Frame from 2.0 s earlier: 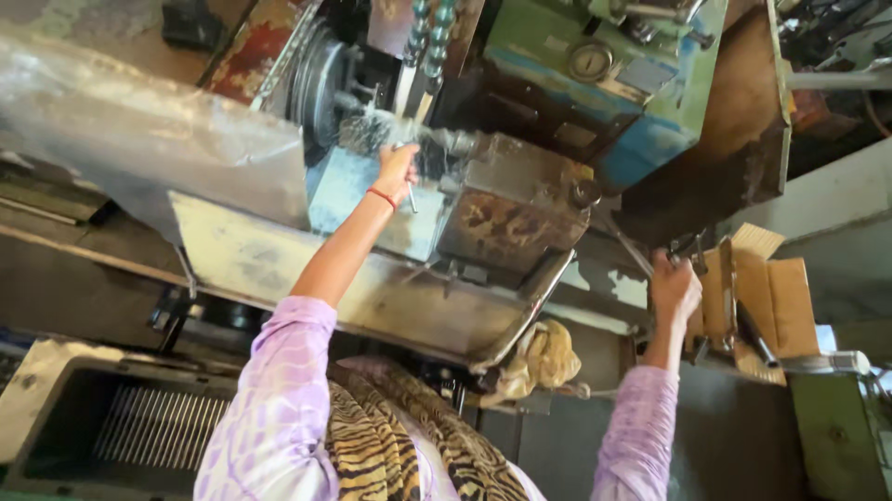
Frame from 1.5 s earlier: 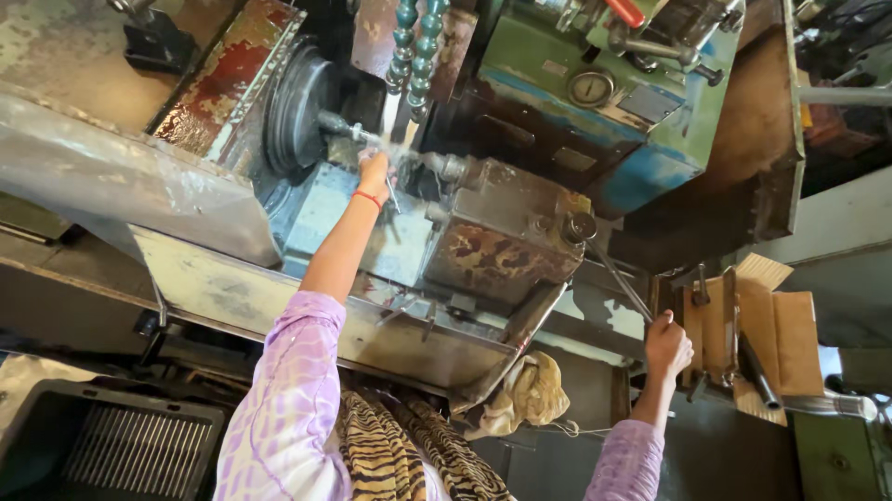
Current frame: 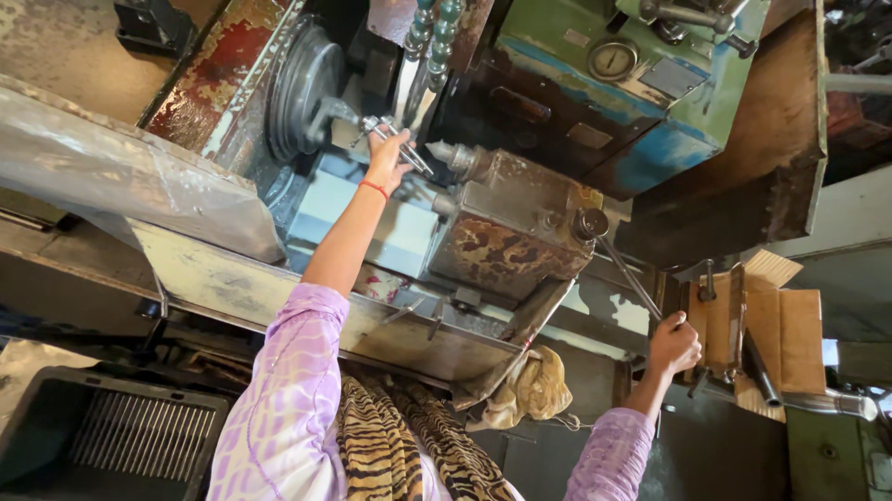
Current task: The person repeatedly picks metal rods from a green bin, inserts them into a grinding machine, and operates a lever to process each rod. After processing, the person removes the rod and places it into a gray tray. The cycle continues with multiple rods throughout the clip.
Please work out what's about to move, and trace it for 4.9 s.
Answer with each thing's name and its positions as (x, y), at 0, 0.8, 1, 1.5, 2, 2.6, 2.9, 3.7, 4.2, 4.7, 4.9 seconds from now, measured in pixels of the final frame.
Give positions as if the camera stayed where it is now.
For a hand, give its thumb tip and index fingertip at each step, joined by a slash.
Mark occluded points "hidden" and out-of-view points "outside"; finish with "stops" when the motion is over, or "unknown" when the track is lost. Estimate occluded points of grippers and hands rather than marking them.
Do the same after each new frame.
steel rod: (397, 153) (380, 138) (382, 137) (374, 174) (204, 322) (99, 445) (110, 477) (201, 350) (226, 339) (176, 407) (150, 434)
steel rod: (407, 149) (393, 132) (393, 132) (390, 128) (390, 128) (390, 128) (390, 128) (390, 128) (390, 128) (390, 128) hidden
small metal clamp collar: (368, 127) (343, 127) (345, 126) (349, 128) (201, 328) (99, 437) (149, 440) (218, 330) (254, 311) (201, 376) (178, 399)
small metal clamp collar: (386, 127) (361, 120) (362, 120) (354, 122) (345, 125) (345, 125) (345, 125) (345, 125) (345, 125) hidden hidden
left hand: (411, 124)/(390, 115) (390, 113)/(363, 105) (390, 113)/(363, 105) (383, 137)/(376, 152) (231, 326)/(226, 347) (128, 434)/(126, 439) (165, 447)/(131, 444) (236, 339)/(207, 332) (270, 320)/(244, 310) (223, 383)/(197, 375) (196, 406)/(169, 401)
right hand: (684, 306)/(675, 324) (671, 318)/(665, 334) (657, 326)/(674, 328) (527, 428)/(518, 439) (533, 424)/(530, 416) outside outside/(325, 497) (526, 415)/(517, 424) (545, 424)/(534, 426) outside outside

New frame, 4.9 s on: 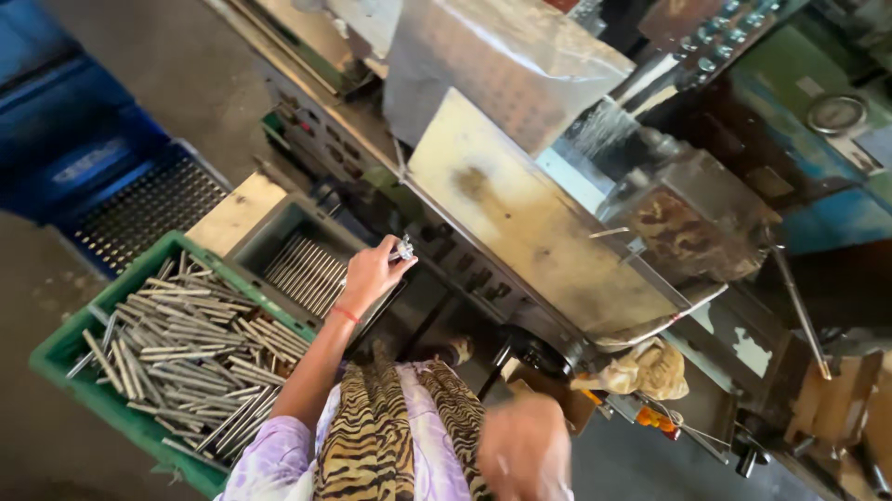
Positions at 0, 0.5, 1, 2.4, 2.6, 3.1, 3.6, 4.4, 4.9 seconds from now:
steel rod: (374, 267) (338, 272) (362, 272) (343, 315) (348, 310) hidden hidden hidden hidden
steel rod: hidden hidden hidden hidden hidden (258, 319) (397, 303) (402, 333) (439, 346)
small metal clamp collar: (403, 249) (369, 254) (368, 259) (445, 278) (445, 299) (424, 316) (411, 289) (434, 306) (457, 332)
small metal wrench: hidden (394, 397) (403, 280) (467, 296) (468, 315) (449, 331) (435, 306) (458, 329) (481, 350)
left hand: (414, 259)/(396, 248) (383, 265)/(362, 249) (393, 255)/(383, 270) (356, 311)/(359, 309) (311, 327)/(311, 329) (274, 309)/(270, 314) (405, 306)/(409, 281) (450, 324)/(446, 312) (473, 354)/(470, 334)
right hand: (508, 474)/(514, 454) (369, 433)/(377, 420) (407, 285)/(399, 293) (468, 297)/(471, 293) (467, 315)/(469, 310) (444, 332)/(447, 326) (440, 314)/(439, 303) (464, 338)/(466, 341) (481, 366)/(489, 356)

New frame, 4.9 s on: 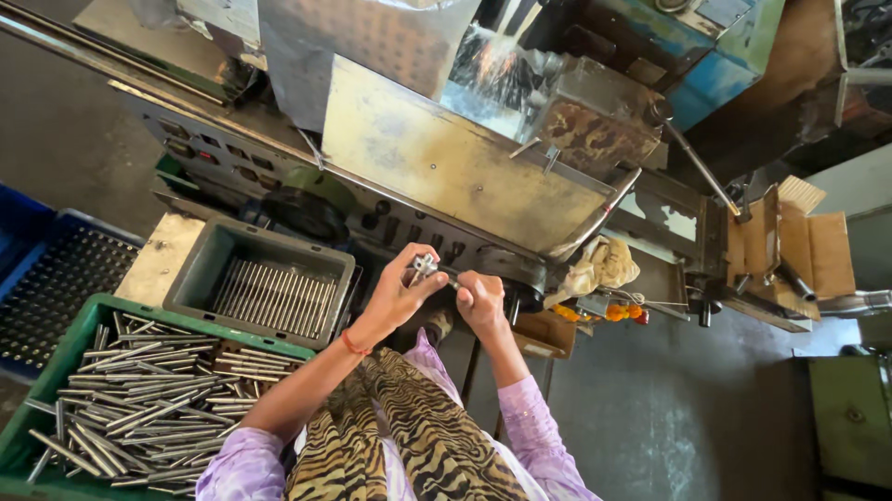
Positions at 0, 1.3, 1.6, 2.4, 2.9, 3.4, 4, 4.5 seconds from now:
steel rod: (413, 283) (423, 266) (406, 219) (504, 80) (496, 80) (496, 83) (496, 78) (509, 72)
small metal clamp collar: (424, 264) (434, 242) (414, 213) (496, 48) (485, 49) (486, 51) (484, 51) (504, 43)
small metal wrench: (452, 277) (467, 269) (510, 234) hidden hidden hidden hidden hidden
left hand: (445, 278)/(436, 262) (451, 246)/(447, 238) (429, 217)/(423, 208) (515, 36)/(501, 38) (504, 39)/(493, 38) (504, 43)/(499, 43) (500, 41)/(490, 34) (514, 33)/(505, 32)
right hand: (456, 288)/(461, 281) (470, 283)/(468, 288) (496, 231)/(509, 237) (727, 181)/(725, 202) (731, 187)/(722, 212) stops

